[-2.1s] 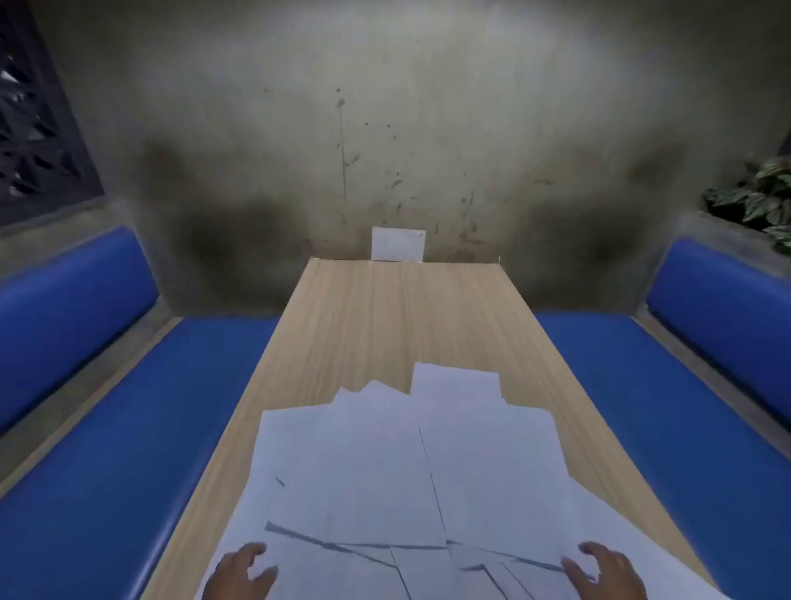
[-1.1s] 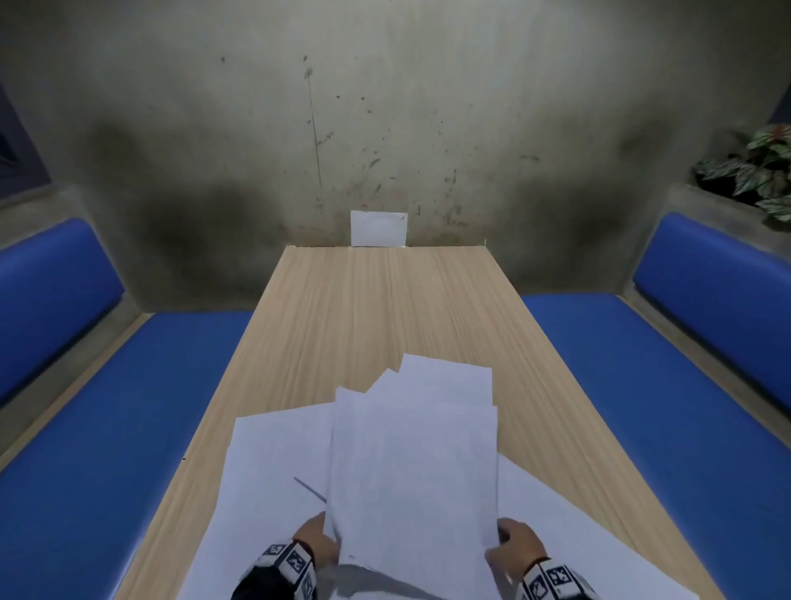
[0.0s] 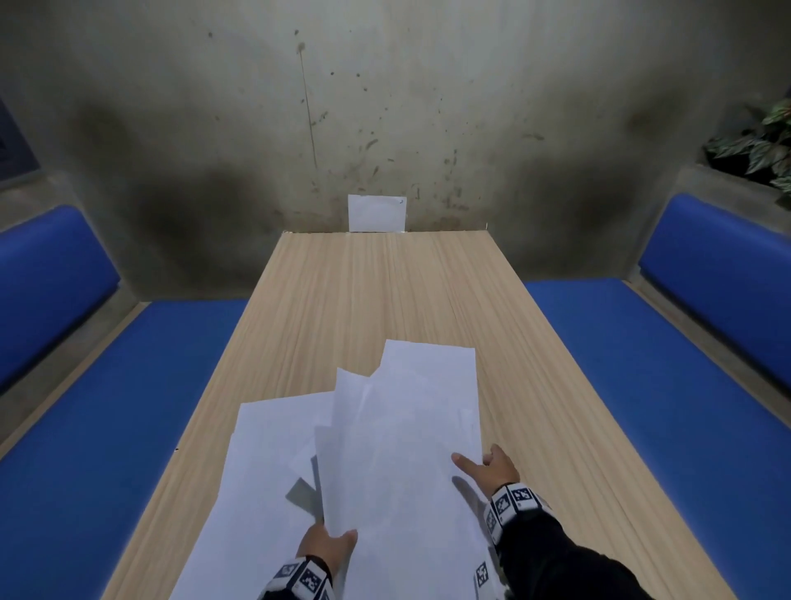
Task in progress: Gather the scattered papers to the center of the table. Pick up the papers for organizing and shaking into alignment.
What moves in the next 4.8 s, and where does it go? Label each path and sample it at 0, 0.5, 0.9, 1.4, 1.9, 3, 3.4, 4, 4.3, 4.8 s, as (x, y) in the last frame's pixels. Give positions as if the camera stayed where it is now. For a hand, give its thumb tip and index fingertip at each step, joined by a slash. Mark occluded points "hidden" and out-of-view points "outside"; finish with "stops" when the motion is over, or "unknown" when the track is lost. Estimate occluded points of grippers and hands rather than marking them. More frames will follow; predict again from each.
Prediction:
stack of white papers: (405, 476) (394, 470) (401, 488) (399, 537) (399, 560) (392, 399) (367, 414) (344, 512) (344, 533) (369, 494)
left hand: (356, 530)/(342, 523) (357, 530)/(343, 522) (347, 538)/(339, 526) (342, 576)/(327, 552) (348, 590)/(335, 554) (301, 466)/(296, 468) (289, 467)/(284, 451) (278, 526)/(277, 507) (284, 520)/(285, 499) (298, 513)/(295, 496)
right hand: (451, 453)/(492, 450) (439, 449)/(454, 443) (453, 451)/(458, 447) (462, 538)/(476, 537) (456, 501)/(473, 509) (477, 478)/(462, 414) (527, 332)/(467, 318) (565, 241)/(549, 250) (463, 345)/(448, 349) (437, 459)/(450, 441)

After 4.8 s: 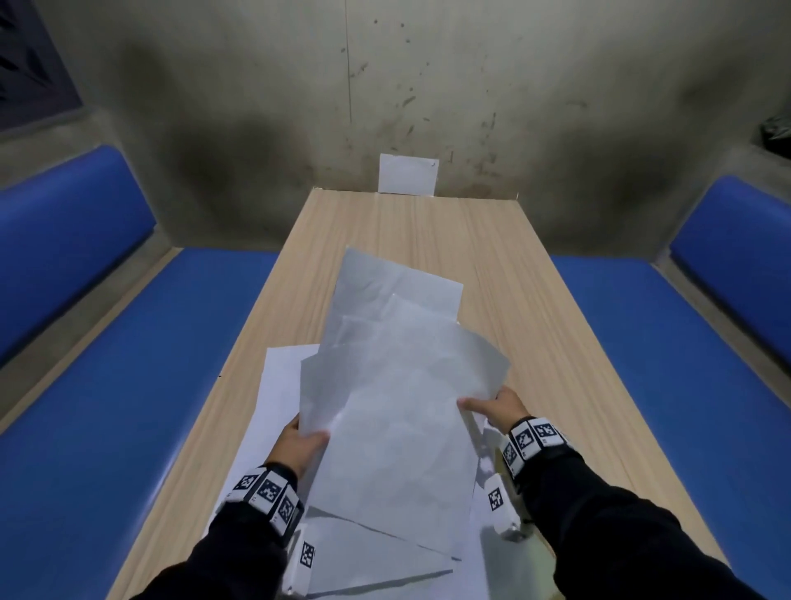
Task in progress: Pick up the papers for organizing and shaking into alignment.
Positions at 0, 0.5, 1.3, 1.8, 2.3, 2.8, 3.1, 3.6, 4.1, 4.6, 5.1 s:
stack of white papers: (393, 427) (392, 434) (421, 293) (411, 391) (401, 393) (401, 373) (398, 412) (404, 415) (401, 415) (418, 417) (414, 430)
left hand: (334, 432)/(329, 421) (349, 447)/(338, 413) (360, 341)/(347, 325) (361, 397)/(347, 376) (339, 393)/(311, 344) (331, 375)/(308, 324) (337, 432)/(326, 404) (339, 416)/(311, 359) (337, 400)/(338, 379) (299, 394)/(292, 383) (331, 340)/(326, 338)
right hand: (458, 402)/(469, 390) (440, 439)/(460, 434) (504, 345)/(501, 332) (457, 393)/(460, 395) (463, 378)/(470, 352) (473, 358)/(480, 347) (443, 433)/(452, 391) (451, 419)/(461, 382) (452, 416)/(455, 404) (481, 416)/(480, 400) (468, 435)/(464, 401)

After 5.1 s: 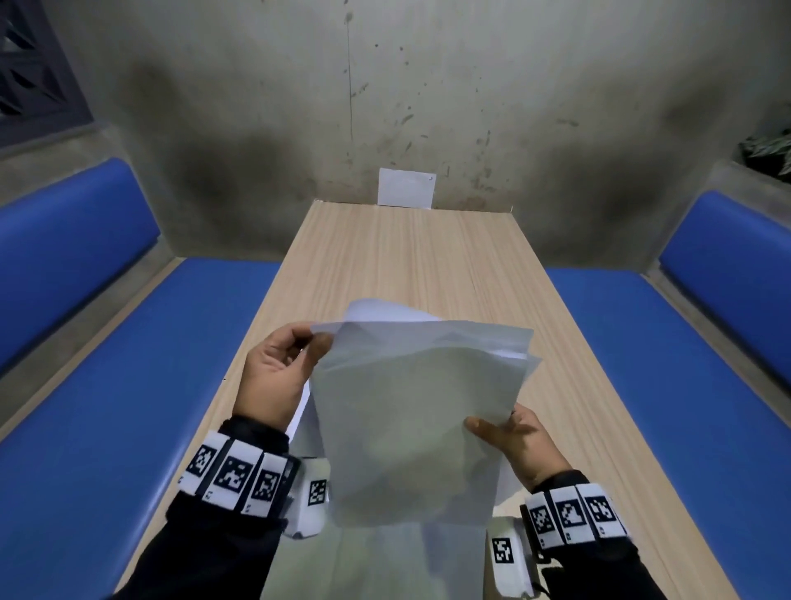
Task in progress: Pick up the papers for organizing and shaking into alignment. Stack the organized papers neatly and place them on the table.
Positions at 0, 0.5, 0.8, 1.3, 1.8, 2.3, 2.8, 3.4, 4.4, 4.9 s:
stack of white papers: (414, 421) (445, 391) (432, 389) (426, 407) (421, 402) (423, 386) (403, 419) (393, 415) (336, 483) (371, 480)
left hand: (339, 335)/(335, 333) (319, 418)/(323, 420) (284, 398)/(304, 400) (284, 352)/(276, 355) (281, 353)/(289, 300) (356, 405)/(346, 350) (362, 454)/(331, 389) (343, 426)/(335, 404) (270, 473)/(263, 472) (314, 475)/(292, 452)
right hand: (464, 427)/(460, 398) (511, 415)/(493, 381) (496, 410)/(486, 380) (501, 419)/(479, 389) (495, 422)/(477, 395) (487, 391)/(488, 382) (445, 438)/(448, 414) (435, 431)/(439, 409) (445, 498)/(450, 495) (458, 469)/(458, 463)

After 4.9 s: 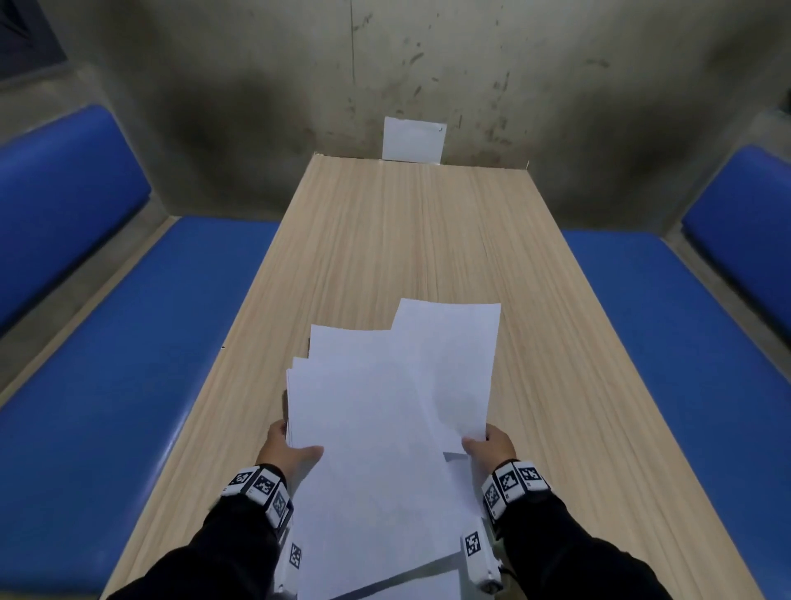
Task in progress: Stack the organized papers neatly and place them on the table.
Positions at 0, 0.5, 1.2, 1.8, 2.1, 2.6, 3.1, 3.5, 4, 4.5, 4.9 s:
stack of white papers: (377, 452) (397, 448) (382, 461) (395, 455) (402, 450) (416, 350) (404, 374) (404, 412) (388, 477) (412, 287) (403, 381)
left hand: (318, 448)/(295, 423) (347, 441)/(331, 420) (328, 450)/(315, 430) (328, 405)/(320, 412) (347, 454)/(343, 432) (325, 382)/(323, 374) (334, 365)/(328, 346) (353, 414)/(346, 400) (330, 453)/(327, 450) (329, 349)/(322, 327) (345, 392)/(328, 366)
right hand: (466, 442)/(466, 435) (452, 415)/(468, 414) (615, 353)/(601, 339) (475, 397)/(476, 395) (460, 422)/(500, 411) (502, 373)/(490, 342) (464, 373)/(469, 359) (461, 386)/(466, 374) (429, 480)/(439, 454) (471, 351)/(480, 338) (449, 400)/(467, 366)

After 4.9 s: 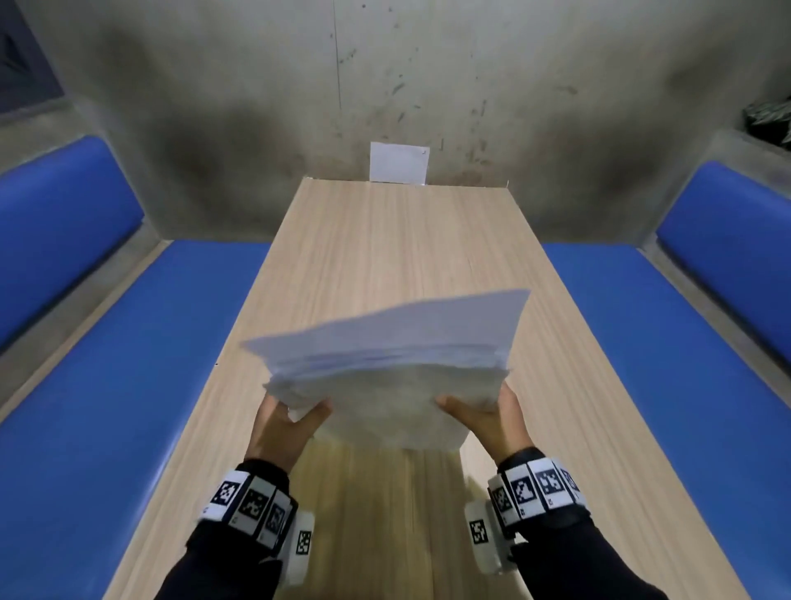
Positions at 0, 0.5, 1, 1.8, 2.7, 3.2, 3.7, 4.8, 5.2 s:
stack of white papers: (389, 386) (398, 380) (395, 393) (396, 396) (398, 424) (375, 377) (378, 368) (397, 418) (400, 413)
left hand: (335, 398)/(319, 374) (338, 371)/(316, 322) (330, 377)/(304, 321) (342, 391)/(332, 366) (358, 370)/(355, 371) (293, 352)/(288, 341) (284, 365)/(280, 341) (303, 413)/(301, 394) (302, 408)/(300, 394)
right hand: (433, 402)/(449, 369) (440, 377)/(462, 333) (453, 372)/(494, 310) (473, 374)/(466, 323) (446, 380)/(449, 354) (474, 394)/(468, 360) (480, 379)/(471, 357) (482, 415)/(487, 389) (490, 398)/(489, 383)

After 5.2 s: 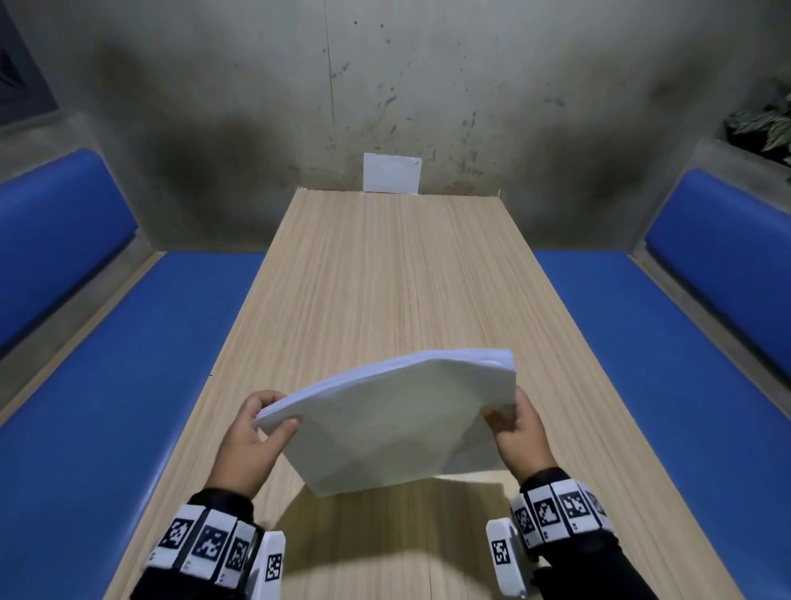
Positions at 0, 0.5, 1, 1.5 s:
stack of white papers: (395, 421) (420, 376) (399, 403) (402, 402)
left hand: (297, 418)/(295, 404) (365, 362)/(379, 362) (352, 395)/(346, 379) (352, 415)/(328, 394)
right hand: (484, 405)/(483, 390) (472, 349)/(496, 307) (447, 409)/(451, 382) (460, 432)/(454, 404)

